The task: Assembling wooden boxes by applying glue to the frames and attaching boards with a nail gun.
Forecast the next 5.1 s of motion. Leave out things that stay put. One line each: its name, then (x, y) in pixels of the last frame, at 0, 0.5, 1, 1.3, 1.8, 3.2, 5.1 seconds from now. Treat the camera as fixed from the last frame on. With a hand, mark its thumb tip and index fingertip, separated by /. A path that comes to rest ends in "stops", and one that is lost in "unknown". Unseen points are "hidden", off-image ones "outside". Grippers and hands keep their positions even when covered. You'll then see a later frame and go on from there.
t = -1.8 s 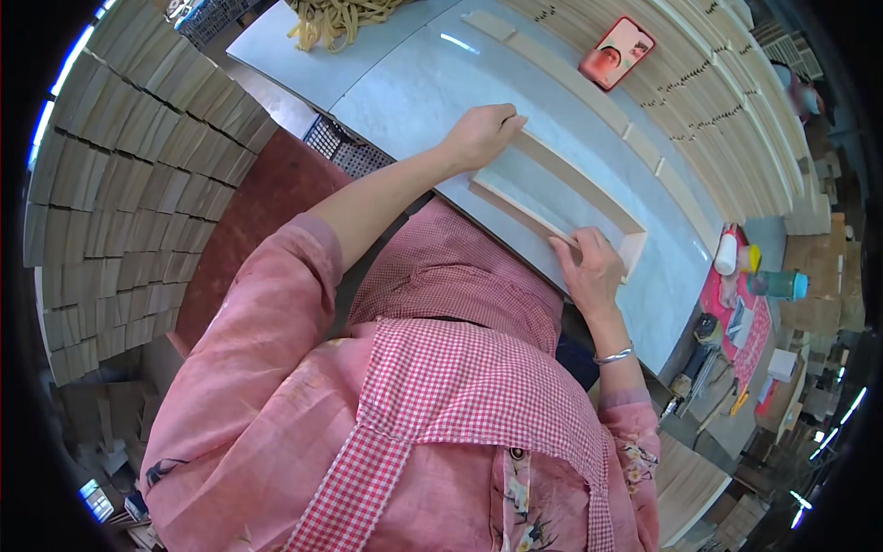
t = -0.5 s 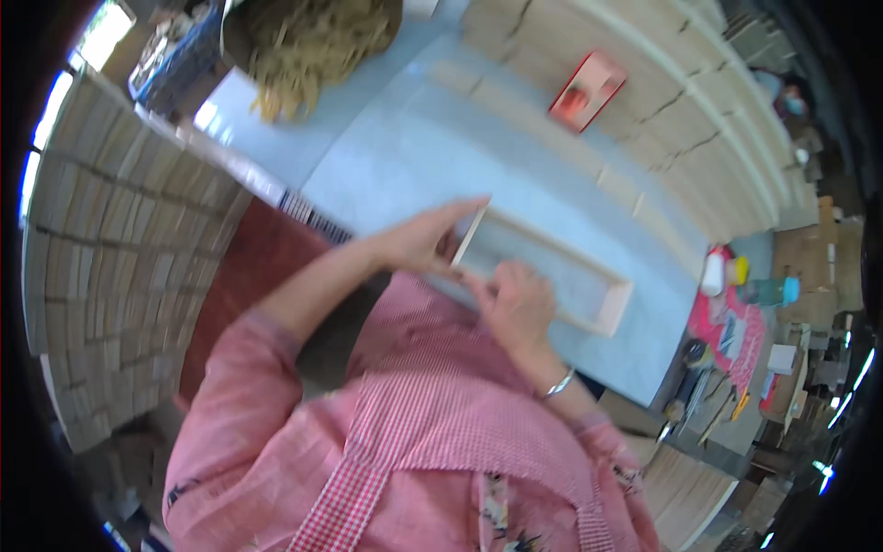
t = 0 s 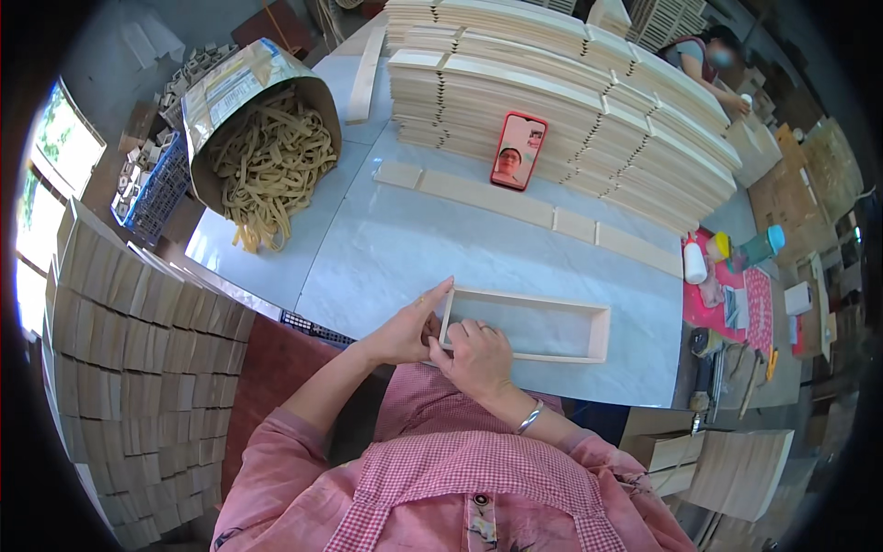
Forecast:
rectangular wooden box frame: (526, 327) (507, 343) (467, 337) (503, 329) (526, 333) (516, 332) (523, 314)
tan rubber band: hidden hidden (298, 241) (418, 256) (459, 292) hidden (514, 345)
left hand: (439, 347)/(457, 281) (452, 360)/(461, 320) (457, 359)/(461, 303) (445, 358)/(453, 292) (448, 356)/(450, 283) (434, 345)/(436, 302) (421, 259)/(427, 284)
right hand: (440, 339)/(460, 337) (384, 270)/(369, 250) (310, 252)/(309, 251) (426, 238)/(437, 241) (452, 298)/(458, 298) (601, 354)/(610, 326) (642, 307)/(609, 323)

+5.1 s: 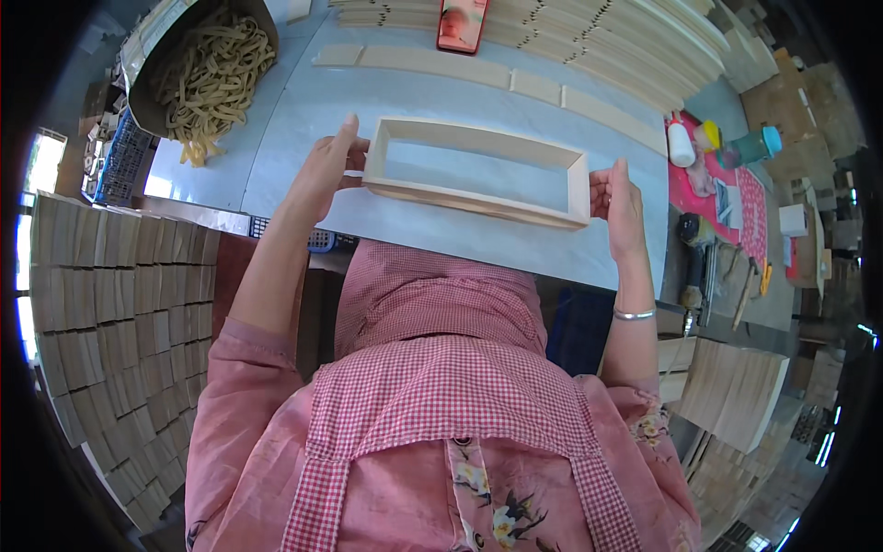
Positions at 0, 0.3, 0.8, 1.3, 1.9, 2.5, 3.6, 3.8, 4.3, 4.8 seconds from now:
tan rubber band: (469, 207) (476, 212) (471, 207) (477, 183) hidden hidden hidden hidden hidden hidden
white glue bottle with red nozzle: (679, 144) (679, 144) (679, 144) (679, 144) (675, 139) (657, 173) (455, 179) (459, 167) (472, 148) (518, 160)
left hand: (355, 123)/(370, 153) (378, 154)/(384, 163) (374, 194)/(382, 162) (347, 194)/(357, 157) (302, 206)/(311, 216) (332, 200)/(339, 203) (281, 218)/(298, 242) (289, 194)/(295, 215) (318, 168)/(313, 184) unknown
right hand: (619, 165)/(582, 185) (608, 170)/(574, 188) (572, 212)/(571, 184) (578, 207)/(578, 183) (668, 141)/(684, 146) (672, 184)/(679, 178) (454, 190)/(480, 148) (454, 176)/(482, 137) (462, 154)/(496, 121) (513, 163)/(544, 137)

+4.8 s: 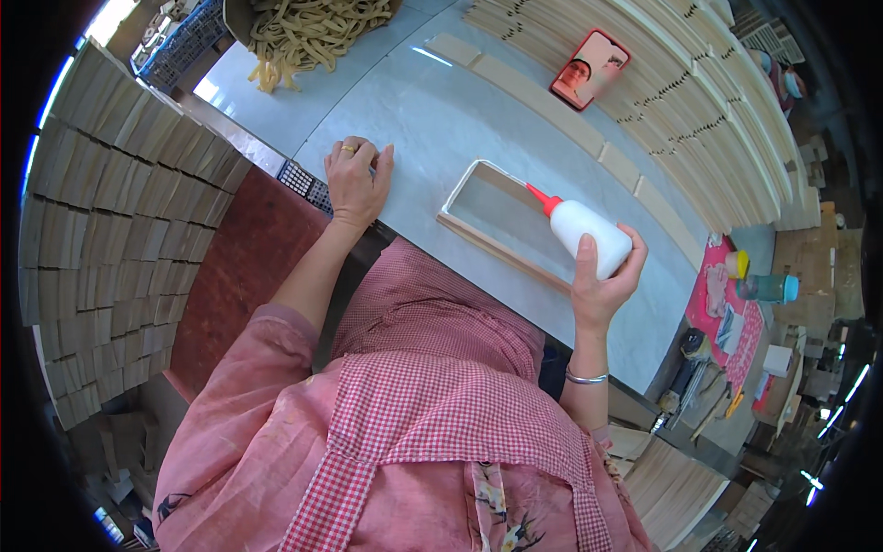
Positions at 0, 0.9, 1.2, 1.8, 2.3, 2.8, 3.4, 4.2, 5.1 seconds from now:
white glue bottle with red nozzle: (586, 235) (647, 297) (660, 312) (660, 339) (636, 350) (522, 276) (558, 302) (622, 355) (703, 351)
right hand: (585, 237)/(618, 225) (642, 295)/(670, 293) (653, 309)/(680, 310) (652, 334)/(679, 331) (639, 351)/(657, 338) (528, 274)/(567, 248) (560, 295)/(598, 274) (619, 348)/(649, 338) (688, 351)/(697, 358)

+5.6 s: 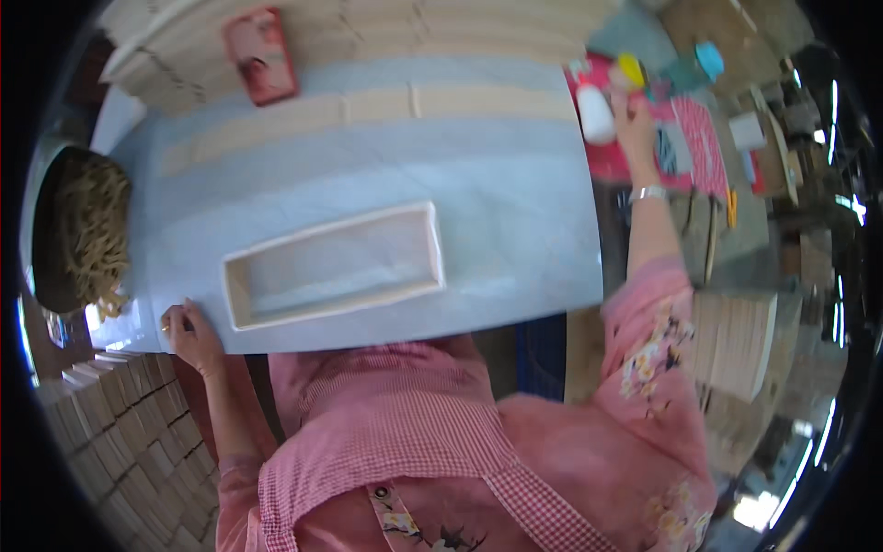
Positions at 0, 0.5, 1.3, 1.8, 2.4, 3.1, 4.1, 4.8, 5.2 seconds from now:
rectangular wooden box frame: (335, 266) (335, 266) (335, 266) (335, 266) (335, 266) (335, 266) (330, 289) (346, 279) (344, 284)
flat pale wooden board: hidden hidden hidden (708, 326) (323, 360) (302, 274) (311, 268) (322, 260) (323, 262)
left hand: (182, 303)/(185, 310) (162, 300)/(167, 305) (193, 371)/(189, 370) (187, 332)/(190, 332) (257, 366)/(264, 339) (253, 324)/(242, 309) (248, 322)/(249, 326) stops
right hand: (609, 100)/(622, 115) (730, 243)/(733, 242) (515, 170)/(536, 173) (680, 340)/(685, 352) (434, 402)/(399, 347) (422, 291)/(370, 229) (415, 283)/(375, 217) (474, 274)/(473, 261) (469, 274)/(466, 272)

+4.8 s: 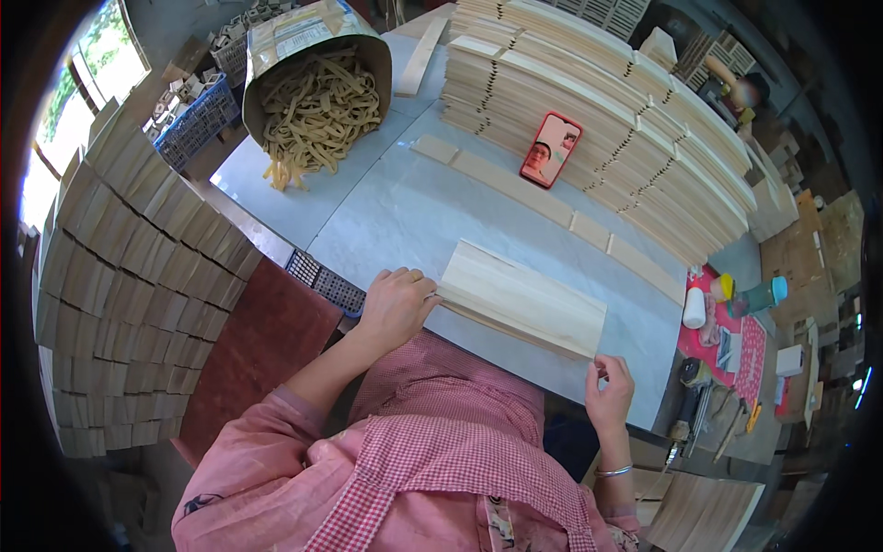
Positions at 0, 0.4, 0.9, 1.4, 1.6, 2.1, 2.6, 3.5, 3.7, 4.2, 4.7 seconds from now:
left hand: (436, 295)/(430, 292) (433, 299)/(428, 295) (433, 300)/(425, 300) (428, 307)/(425, 307) (424, 305)/(426, 310) (423, 300)/(426, 306) (407, 298)/(408, 303) (557, 347)/(573, 310) (556, 352)/(566, 321) (564, 344)/(570, 315) (567, 340)/(571, 313)
right hand: (594, 368)/(600, 358) (592, 366)/(593, 363) (590, 366)/(592, 364) (595, 367)/(595, 366) (593, 365)/(591, 362) (587, 357)/(583, 356) (585, 361)/(580, 359) (585, 371)/(590, 363) (585, 371)/(588, 367) (594, 361)/(596, 356) (685, 402)/(703, 394)

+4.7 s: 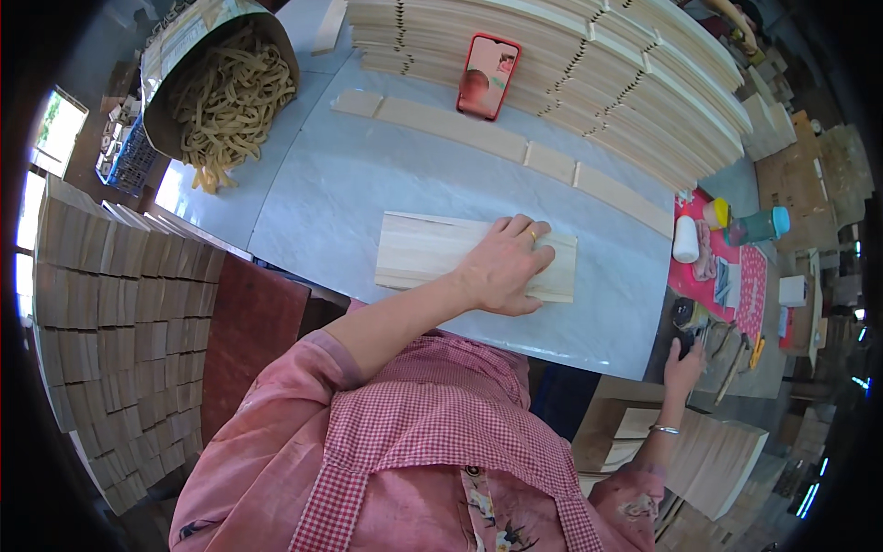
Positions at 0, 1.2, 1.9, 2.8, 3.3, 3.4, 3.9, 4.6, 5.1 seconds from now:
flat pale wooden board: (472, 257) (474, 261) (480, 262) (508, 261) stops
yellow and black nail gun: (686, 327) (625, 331) (627, 347) (593, 315) (594, 305) (597, 316) (598, 312) (508, 323) (508, 327)
left hand: (533, 296)/(533, 266) (544, 291)/(538, 265) (423, 291)/(431, 241) (447, 290)/(446, 256) (447, 287)/(447, 251) (448, 288)/(448, 252) (439, 298)/(454, 236) unknown
right hand: (679, 345)/(699, 336) (614, 351)/(619, 352) (614, 368)/(625, 361) (581, 342)/(592, 339) (583, 336)/(595, 335) (585, 339)/(594, 339) (578, 352)/(590, 346) (496, 357)/(511, 341) (488, 355)/(503, 343)

